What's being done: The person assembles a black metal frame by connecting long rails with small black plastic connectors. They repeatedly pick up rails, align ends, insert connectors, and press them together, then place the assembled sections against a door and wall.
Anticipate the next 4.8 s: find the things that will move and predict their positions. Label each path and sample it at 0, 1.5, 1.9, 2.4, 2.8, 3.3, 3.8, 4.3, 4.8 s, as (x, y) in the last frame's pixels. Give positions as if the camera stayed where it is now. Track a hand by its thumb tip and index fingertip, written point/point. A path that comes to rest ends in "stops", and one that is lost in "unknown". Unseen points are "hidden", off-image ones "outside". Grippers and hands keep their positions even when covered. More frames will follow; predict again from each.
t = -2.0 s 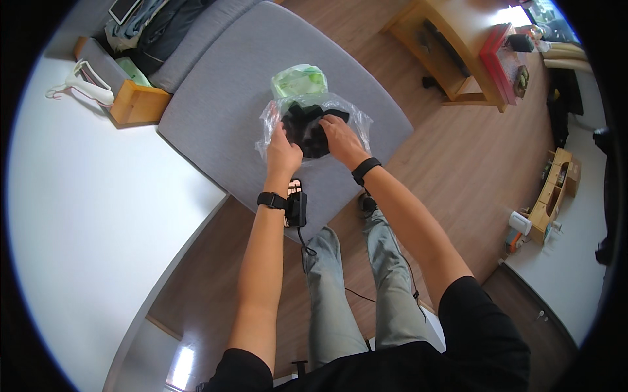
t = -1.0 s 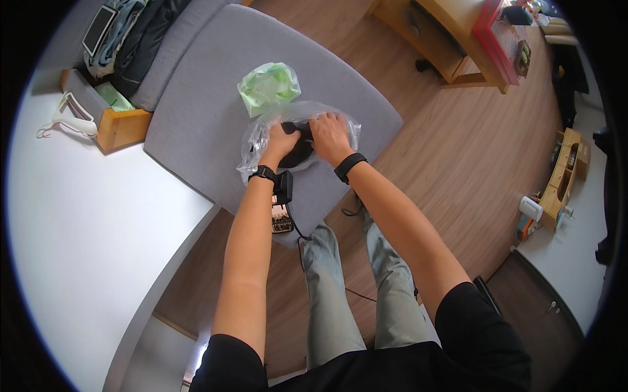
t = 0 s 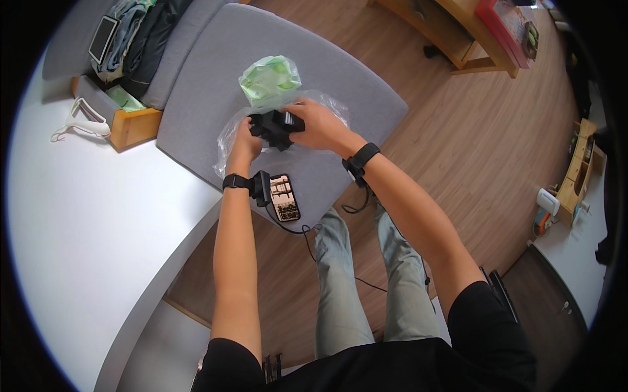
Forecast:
clear plastic bag: (280, 127) (291, 139) (290, 144) (294, 149) stops
black plastic end cap: (286, 122) (355, 109) (366, 109) (368, 122) (378, 130) (382, 137) (384, 157) (352, 143) (354, 262)
black plastic end cap: (265, 125) (333, 82) (342, 85) (347, 103) (361, 111) (362, 123) (361, 149) (278, 126) hidden
black plastic end cap: hidden (302, 147) (311, 165) (311, 176) (311, 185) (311, 199) (235, 163) (275, 171) (275, 171)
black plastic end cap: hidden hidden hidden hidden hidden (299, 183) (235, 155) (262, 164) (262, 164)
left hand: (253, 138)/(251, 116) (304, 143)/(293, 142) (320, 155)/(308, 148) (325, 163)/(317, 150) (320, 171)/(311, 163) (316, 203)/(304, 193) (243, 161)/(234, 157) (265, 265)/(259, 256) (375, 338)/(378, 334)
right hand: (293, 134)/(281, 112) (348, 90)/(345, 85) (357, 95)/(360, 88) (359, 110)/(363, 103) (370, 117)/(374, 112) (374, 127)/(379, 120) (381, 152)/(378, 140) (345, 145)/(334, 128) (325, 264)/(330, 260)

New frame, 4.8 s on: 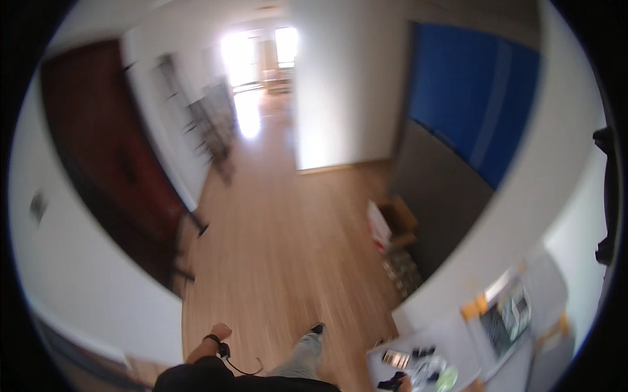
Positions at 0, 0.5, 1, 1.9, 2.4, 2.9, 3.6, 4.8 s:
black plastic end cap: (392, 382) (310, 276) (231, 220) (126, 182) (108, 183) (102, 172) (102, 133) (82, 110)
long black notched metal rail: hidden (113, 217) (113, 217) (69, 222) (70, 210) (70, 200) (81, 182) (71, 187)
left hand: (228, 331)/(226, 332) (203, 357)/(202, 360) (181, 314)/(183, 317) (96, 210)/(91, 216) (99, 201)/(94, 208) (105, 196)/(98, 201) (118, 179)/(115, 183) (116, 178)/(111, 185)
right hand: (404, 370)/(397, 370) (307, 267)/(310, 265) (226, 215)/(226, 215) (126, 180)/(123, 182) (108, 181)/(103, 184) (104, 168)/(99, 170) (104, 135)/(99, 129) (83, 104)/(78, 107)

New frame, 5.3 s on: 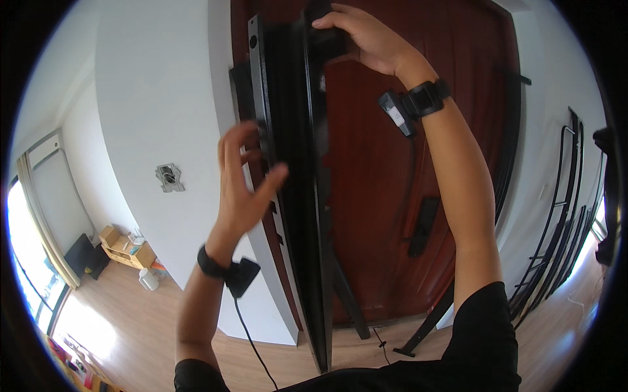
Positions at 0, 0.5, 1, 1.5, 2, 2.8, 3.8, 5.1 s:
black plastic end cap: (327, 31) outside (319, 4) (305, 4) (300, 3) (315, 12) (316, 8) (307, 14)
long black notched metal rail: (299, 191) (310, 185) (326, 191) (315, 190) (312, 179) (321, 174) (323, 174) (318, 185)
left hand: (278, 171)/(259, 137) (296, 106)/(279, 89) (313, 83)/(289, 70) outside/(299, 7) outside/(286, 3) (307, 24)/(299, 8) (301, 24)/(296, 10) (295, 13)/(287, 6)
right hand: (318, 21)/(309, 25) outside outside outside outside (322, 25)/(334, 4) (323, 18)/(336, 1) (314, 27)/outside

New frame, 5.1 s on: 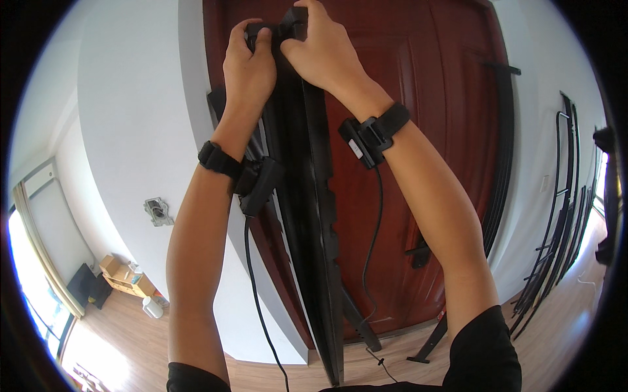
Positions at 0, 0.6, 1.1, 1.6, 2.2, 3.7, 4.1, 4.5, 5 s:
black plastic end cap: (279, 29) (292, 25) (291, 28) (289, 29) (269, 30) hidden (249, 77) hidden hidden
long black notched metal rail: (307, 216) (314, 215) (314, 214) (310, 209) (293, 215) hidden (276, 221) (301, 219) (324, 210)
left hand: (266, 30)/(258, 24) (279, 27)/(269, 19) (277, 50)/(273, 15) (279, 52)/(274, 19) (254, 56)/(251, 22) unknown
right hand: (287, 44)/(304, 10) (299, 38)/(317, 15) (295, 32)/(309, 14) (292, 31)/(304, 27) (274, 34)/(281, 22) unknown

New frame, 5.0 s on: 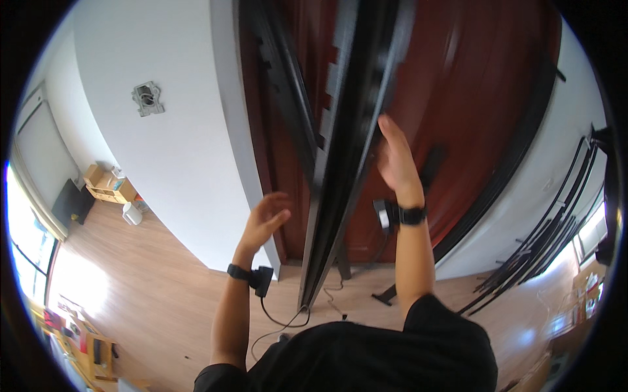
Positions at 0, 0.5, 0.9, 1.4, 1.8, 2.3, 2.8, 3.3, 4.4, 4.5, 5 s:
black plastic end cap: hidden hidden hidden hidden hidden hidden hidden (79, 354) outside (166, 385) (175, 346)
long black notched metal rail: (351, 122) (328, 114) (273, 187) (128, 285) (118, 363) (137, 373) (171, 390) (277, 379) (111, 244) (118, 235) (154, 178)
left hand: (291, 212)/(286, 194) (314, 276)/(325, 223) (318, 291)/(308, 254) (233, 320)/(199, 288) (82, 361)/(78, 321) unknown
right hand: (382, 116)/(365, 114) (350, 159)/(333, 142) (311, 174)/(266, 164) (357, 311)/(354, 317) (346, 338)/(336, 343) (344, 358)/(322, 349) (365, 349)/(353, 335) (442, 353)/(429, 333) (99, 253)/(116, 218) (106, 242)/(123, 209) (149, 173)/(156, 167)

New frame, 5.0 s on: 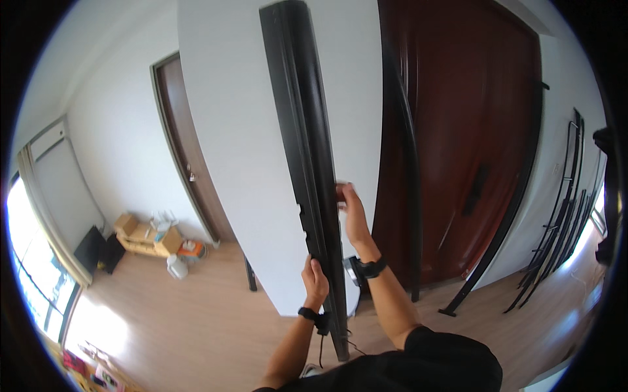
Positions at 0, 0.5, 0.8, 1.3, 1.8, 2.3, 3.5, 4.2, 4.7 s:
black plastic end cap: (343, 359) (309, 342) (302, 338) (300, 334) (323, 350) stops
black plastic end cap: hidden hidden hidden hidden hidden hidden hidden outside (284, 278)
long black notched metal rail: (316, 201) (308, 186) (306, 187) (306, 184) (323, 186) stops
left hand: (311, 259)/(313, 255) (292, 233)/(304, 247) (289, 225)/(301, 239) (288, 223)/(298, 235) (233, 315)/(239, 311) outside outside outside (258, 286)/(268, 273)
right hand: (343, 187)/(330, 187) (331, 183)/(310, 196) (328, 180)/(314, 187) (323, 171)/(310, 189) (355, 193)/(347, 196) (324, 371)/(328, 371) outside outside/(225, 387) (289, 281)/(280, 259)

